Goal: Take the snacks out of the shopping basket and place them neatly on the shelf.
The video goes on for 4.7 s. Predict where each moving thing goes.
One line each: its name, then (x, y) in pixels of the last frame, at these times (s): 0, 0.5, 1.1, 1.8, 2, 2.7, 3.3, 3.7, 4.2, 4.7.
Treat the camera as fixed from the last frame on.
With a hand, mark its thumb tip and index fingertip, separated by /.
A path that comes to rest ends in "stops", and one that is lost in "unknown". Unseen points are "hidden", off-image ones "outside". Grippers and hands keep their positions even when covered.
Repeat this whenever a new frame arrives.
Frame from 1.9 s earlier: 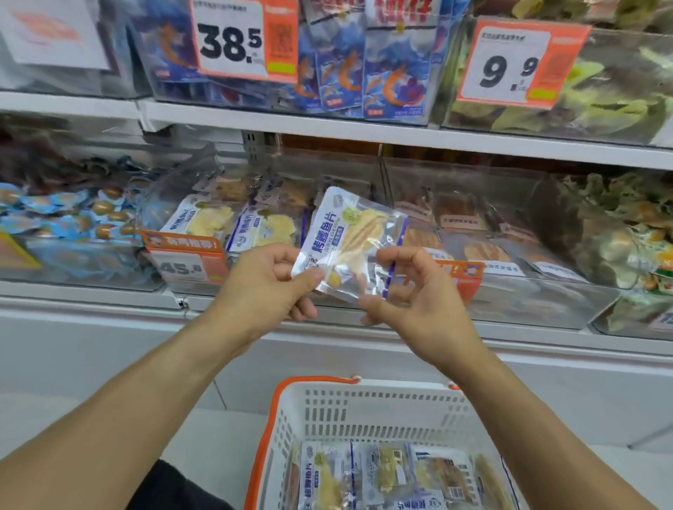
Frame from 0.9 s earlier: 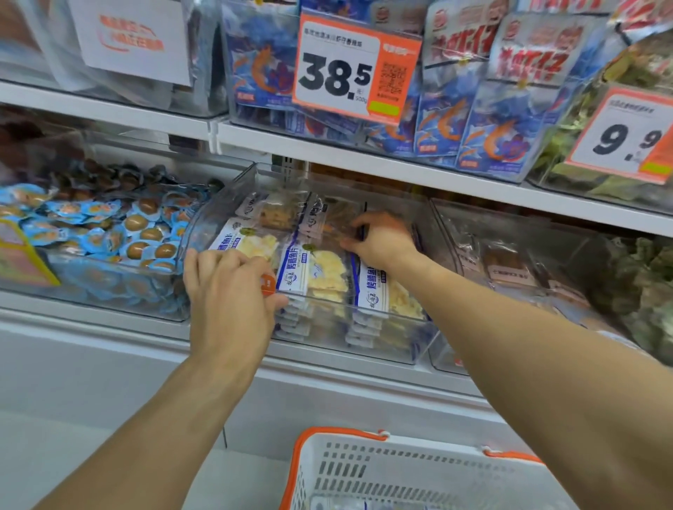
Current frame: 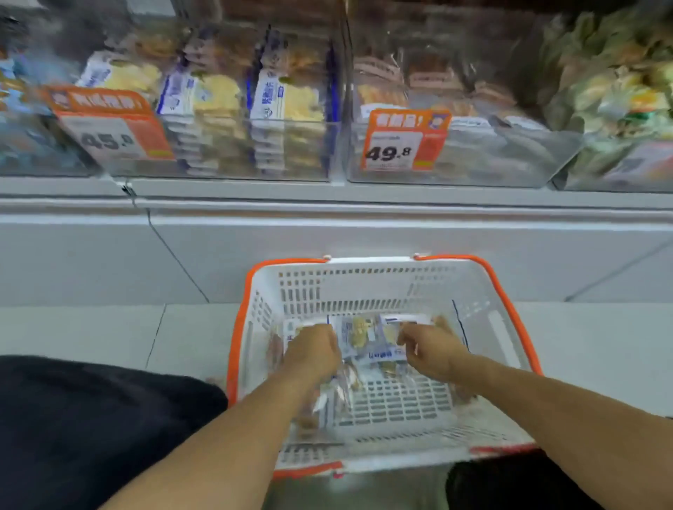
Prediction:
clear squid snack packet: hidden (340, 408) (342, 396) (332, 297) (305, 246) (325, 103) (511, 99) (492, 95) (494, 80) (496, 75)
left hand: (326, 347)/(329, 354) (320, 409)/(310, 418) (352, 381)/(352, 397) (307, 287)/(301, 284) (290, 215)/(274, 204) (305, 85)/(305, 99) (400, 122)/(373, 46) (395, 135)/(374, 74) (397, 129)/(375, 88) (419, 129)/(413, 128)
right hand: (407, 347)/(401, 345) (361, 419)/(365, 409) (366, 384)/(362, 382) (345, 305)/(349, 289) (326, 260)/(328, 209) (331, 141)/(339, 66) (534, 84)/(541, 77) (486, 108)/(494, 87) (507, 77)/(509, 61) (455, 238)/(450, 232)

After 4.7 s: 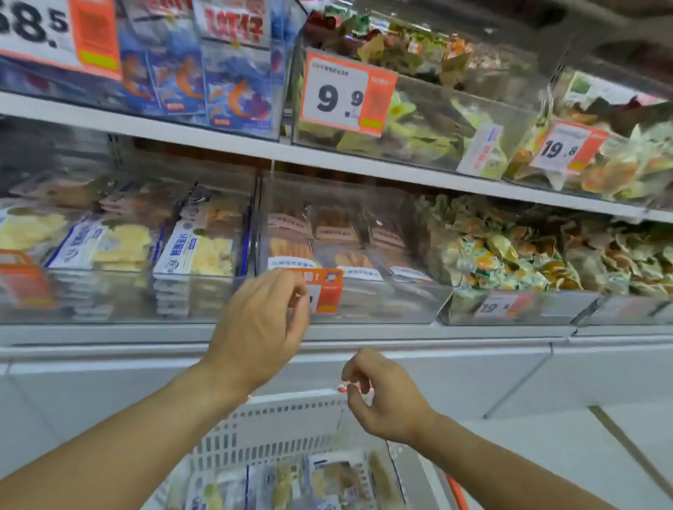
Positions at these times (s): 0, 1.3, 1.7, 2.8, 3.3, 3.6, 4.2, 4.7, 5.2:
clear squid snack packet: hidden outside (289, 453) (357, 255) (337, 234) (335, 224) stops
left hand: (305, 295)/(300, 293) outside (278, 475)/(282, 459) (301, 280)/(279, 229) (300, 291)/(282, 249) (299, 292)/(281, 255) (313, 318)/(323, 300) outside/(265, 500) outside/(272, 504)
right hand: (353, 385)/(348, 378) outside (302, 502)/(298, 466) (365, 274)/(373, 245) (326, 251)/(332, 236) (328, 241)/(331, 226) (348, 402)/(346, 399) outside/(344, 476) outside

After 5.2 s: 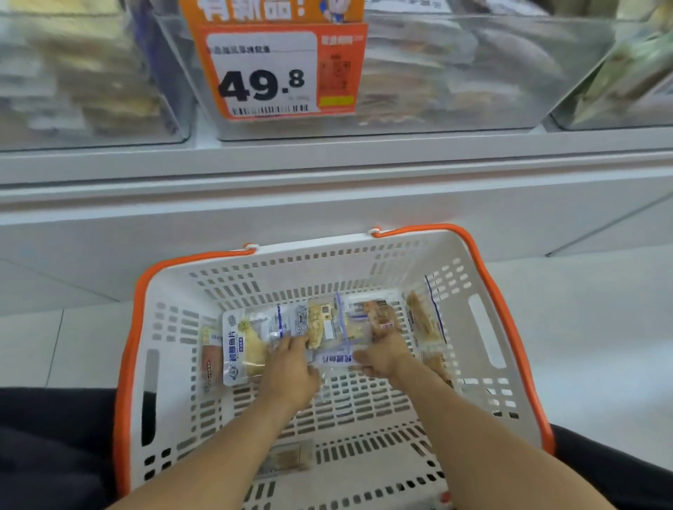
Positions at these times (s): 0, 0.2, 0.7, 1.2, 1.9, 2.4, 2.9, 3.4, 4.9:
white and blue fish snack packet: (344, 347) (355, 356) (390, 307) (309, 207) (256, 225) (202, 123) (92, 20) outside outside
left hand: (314, 362)/(307, 329) (306, 351)/(304, 328) (329, 269)/(328, 247) (282, 210)/(271, 178) (188, 201)/(214, 172) (155, 124)/(205, 118) outside outside (268, 359)/(270, 349)
right hand: (357, 362)/(367, 344) (383, 359)/(382, 343) (438, 301)/(417, 282) (370, 157)/(371, 158) (306, 168)/(326, 178) (219, 68)/(241, 54) (120, 99)/outside (19, 48)/outside (328, 364)/(334, 356)

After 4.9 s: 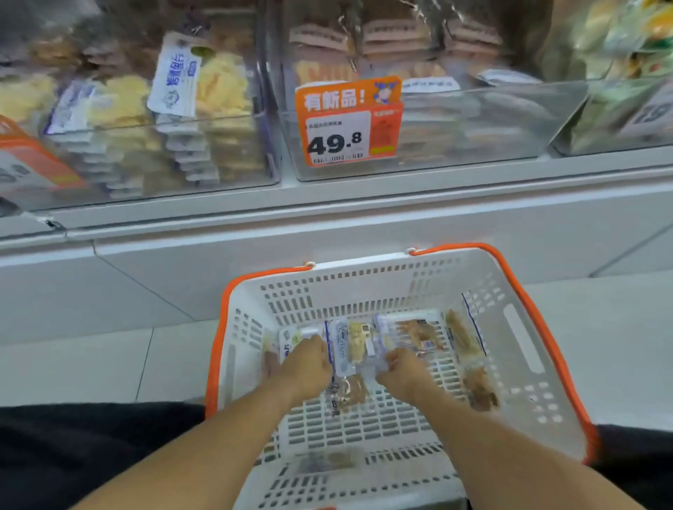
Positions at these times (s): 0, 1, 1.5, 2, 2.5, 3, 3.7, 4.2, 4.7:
white and blue fish snack packet: (299, 341) (302, 304) (303, 173) (368, 239) (374, 236) (287, 134) (138, 115) (127, 112) (114, 107)
left hand: (327, 365)/(328, 356) (301, 293)/(309, 302) (283, 161)/(307, 140) (358, 180)/(359, 193) (325, 210)/(296, 212) (213, 130)/(219, 132) (92, 147)/(34, 85) (81, 149)/(53, 116) (275, 298)/(282, 304)
right hand: (379, 377)/(384, 369) (321, 326)/(322, 313) (327, 175)/(336, 127) (392, 215)/(390, 199) (375, 183)/(385, 172) (304, 134)/(321, 96) (126, 65)/(148, 39) (86, 99)/(105, 74) (347, 305)/(340, 300)

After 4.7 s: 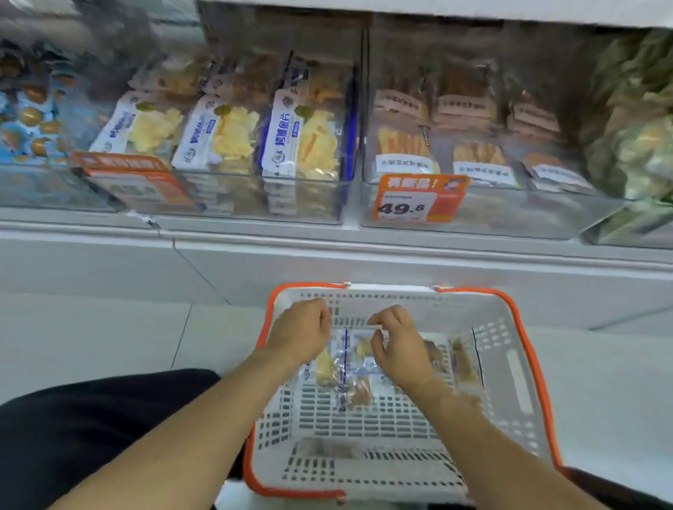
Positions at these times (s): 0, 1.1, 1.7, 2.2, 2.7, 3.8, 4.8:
white and blue fish snack packet: (361, 351) (366, 352) (384, 304) (345, 269) (272, 145) (144, 134) (144, 134)
left hand: (321, 316)/(327, 323) (337, 367)/(333, 371) (388, 263)/(372, 326) (327, 275)/(345, 267) (189, 160)/(193, 154) (147, 194)/(94, 142) (327, 390)/(340, 371)
right hand: (379, 331)/(373, 324) (380, 360)/(387, 355) (408, 319)/(413, 301) (353, 328)/(361, 289) (281, 207)/(293, 156) (201, 122)/(196, 122) (333, 383)/(334, 388)

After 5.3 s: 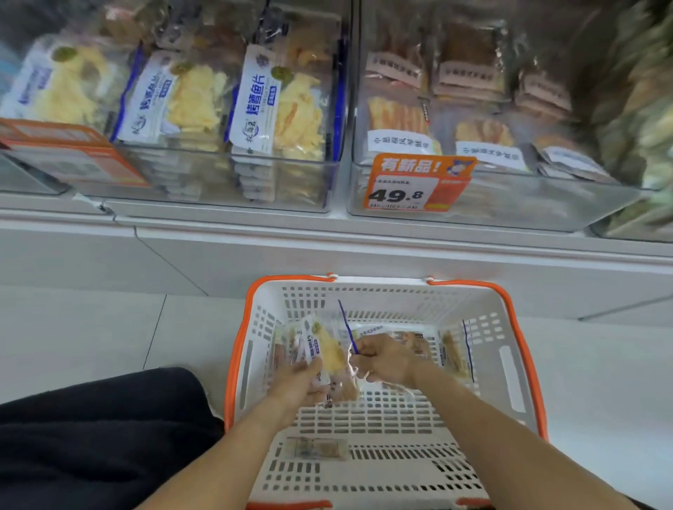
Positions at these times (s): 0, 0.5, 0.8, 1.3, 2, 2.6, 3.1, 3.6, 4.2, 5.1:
white and blue fish snack packet: (327, 348) (344, 295) (322, 209) (253, 86) (292, 102) (301, 133) (282, 111) stops
clear squid snack packet: (343, 390) (343, 390) (343, 390) (343, 390) (343, 390) (343, 390) (343, 390) (343, 390) (352, 379) (401, 359)
left hand: (324, 358)/(324, 366) (319, 306)/(285, 312) (263, 210)/(253, 236) (200, 92)/(172, 55) (299, 104)/(293, 66) (314, 72)/(305, 67) (264, 133)/(274, 140) (314, 433)/(310, 411) (322, 457)/(324, 446) (390, 347)/(385, 349)
right hand: (355, 363)/(357, 366) (360, 344)/(370, 355) (335, 277)/(362, 253) (282, 145)/(287, 141) (319, 145)/(319, 139) (322, 145)/(322, 148) (367, 209)/(355, 203) (349, 442)/(355, 420) (346, 388)/(370, 379) (419, 349)/(421, 348)

